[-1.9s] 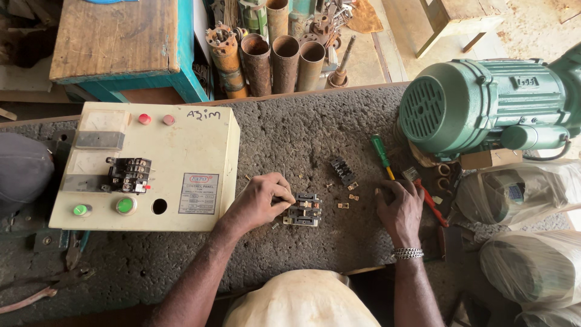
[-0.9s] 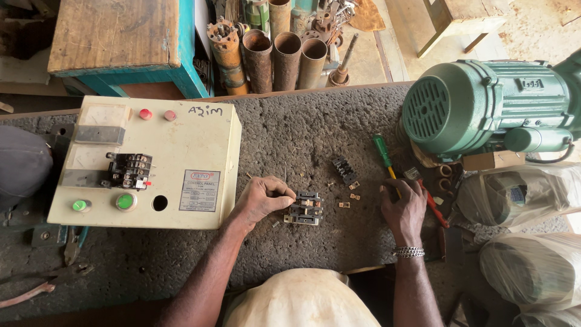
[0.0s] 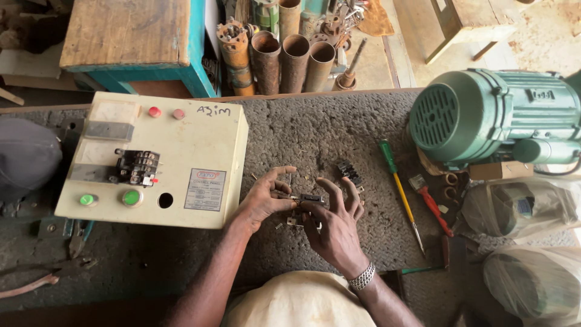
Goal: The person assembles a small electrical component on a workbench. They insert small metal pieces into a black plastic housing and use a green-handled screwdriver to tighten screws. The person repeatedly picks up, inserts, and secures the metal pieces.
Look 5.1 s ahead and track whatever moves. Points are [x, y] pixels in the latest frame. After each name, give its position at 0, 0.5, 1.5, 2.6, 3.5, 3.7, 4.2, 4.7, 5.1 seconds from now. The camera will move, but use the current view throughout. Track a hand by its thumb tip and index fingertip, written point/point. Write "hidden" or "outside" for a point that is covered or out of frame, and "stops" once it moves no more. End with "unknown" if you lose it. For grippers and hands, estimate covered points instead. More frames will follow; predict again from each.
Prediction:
green-handled screwdriver with yellow shaft: [399, 187] [399, 187] [399, 187] [412, 181] [350, 193] [348, 193] [333, 192] [326, 190] [330, 187]
left hand: [295, 207]/[294, 170] [294, 206]/[288, 168] [295, 205]/[291, 152] [294, 211]/[284, 158] [292, 211]/[282, 158] [293, 211]/[282, 158] [295, 202]/[301, 192] [312, 210]/[318, 200] [317, 211]/[312, 197]
right hand: [305, 219]/[302, 208] [303, 224]/[298, 203] [294, 225]/[299, 206] [385, 201]/[381, 190] [326, 199]/[320, 192] [324, 199]/[319, 192] [306, 203]/[312, 196] [312, 205]/[309, 190] [309, 201]/[315, 191]

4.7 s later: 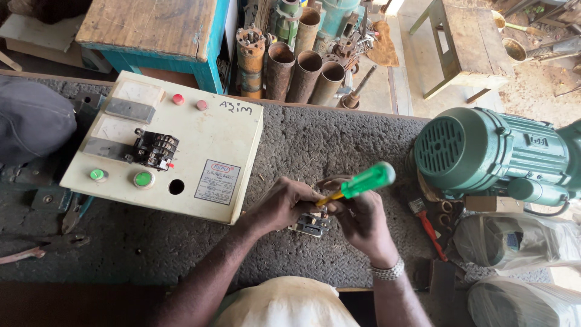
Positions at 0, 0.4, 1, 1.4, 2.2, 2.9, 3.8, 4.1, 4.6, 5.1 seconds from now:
green-handled screwdriver with yellow shaft: [346, 191] [346, 190] [343, 196] [342, 192] [358, 191] [397, 202] stops
black plastic contactor housing: [310, 221] [309, 220] [309, 222] [310, 223] [312, 220] [311, 213] [311, 213] [313, 211] [318, 212] [320, 208]
left hand: [321, 211]/[328, 202] [328, 212]/[324, 198] [325, 215]/[321, 201] [325, 210]/[324, 198] [325, 207]/[328, 194] [265, 211]/[267, 197] [293, 229]/[295, 190] [313, 231]/[307, 190] [310, 233]/[303, 189] [281, 185]/[279, 182]
right hand: [328, 204]/[327, 189] [321, 201]/[329, 192] [323, 208]/[329, 195] [320, 210]/[320, 195] [336, 200]/[330, 191] [395, 208]/[400, 198] [371, 210]/[373, 199] [351, 217]/[353, 208] [349, 218]/[350, 212] [355, 216]/[356, 212]

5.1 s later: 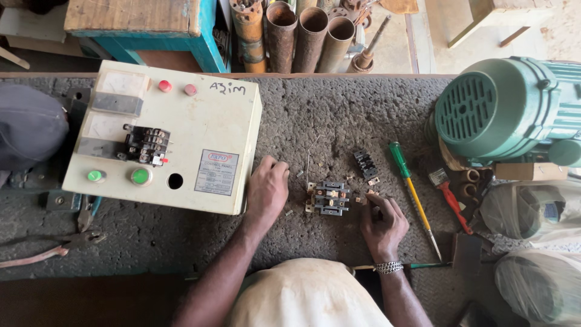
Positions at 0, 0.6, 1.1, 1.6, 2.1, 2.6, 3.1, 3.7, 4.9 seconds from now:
small metal contact piece: hidden [314, 168] [323, 189] [335, 218] [330, 226] [332, 199] [330, 194] [330, 193] hidden
left hand: [287, 172]/[284, 168] [314, 159]/[314, 160] [299, 153]/[297, 159] [326, 225]/[329, 221] [328, 224]/[323, 213] [322, 209]/[319, 201] [321, 215]/[320, 193] stops
right hand: [367, 200]/[369, 196] [365, 198]/[367, 195] [370, 203]/[371, 197] [338, 229]/[340, 220] [329, 235]/[331, 226] [341, 207]/[343, 201] [334, 200]/[340, 193] [333, 200]/[337, 194] [329, 215]/[334, 197]

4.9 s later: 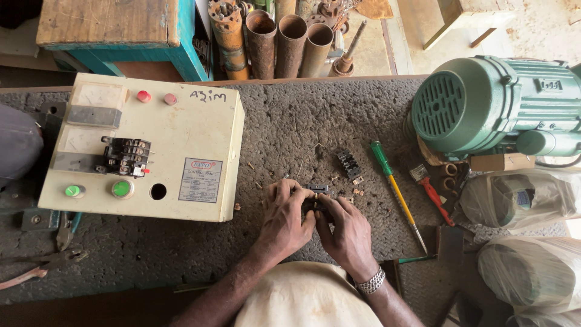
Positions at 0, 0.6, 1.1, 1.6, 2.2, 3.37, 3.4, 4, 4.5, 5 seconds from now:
right hand: [318, 216]/[322, 197] [320, 219]/[322, 196] [321, 219]/[320, 196] [321, 224]/[321, 196] [327, 219]/[323, 196] [330, 211]/[323, 196] stops

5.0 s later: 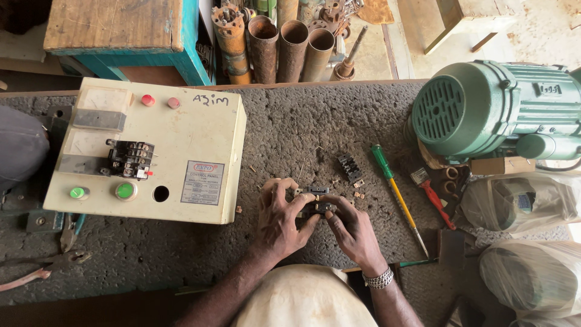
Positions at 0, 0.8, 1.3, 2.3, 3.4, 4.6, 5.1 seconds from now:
left hand: [316, 218]/[309, 197] [316, 218]/[310, 198] [316, 218]/[308, 197] [279, 182]/[278, 179] [317, 212]/[313, 203] [318, 227]/[311, 198] [318, 226]/[310, 200]
right hand: [327, 212]/[324, 198] [324, 213]/[322, 197] [324, 214]/[322, 197] [354, 207]/[355, 193] [322, 222]/[320, 214] [324, 203]/[328, 197] [324, 203]/[328, 197]

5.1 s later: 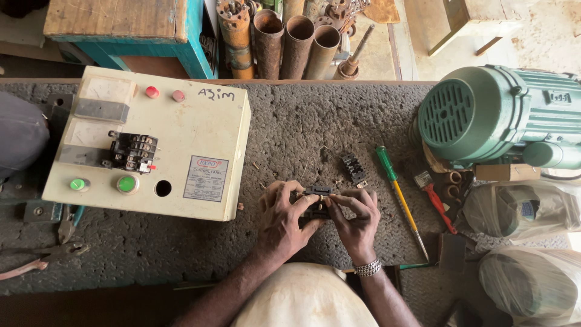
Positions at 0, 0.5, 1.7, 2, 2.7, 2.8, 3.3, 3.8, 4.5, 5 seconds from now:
right hand: [327, 201]/[332, 195] [329, 201]/[335, 196] [328, 200]/[333, 197] [328, 201]/[332, 197] [328, 209]/[327, 196] [326, 211]/[326, 197] [334, 210]/[329, 198] [327, 213]/[325, 199] [340, 214]/[327, 199] [341, 212]/[331, 197]

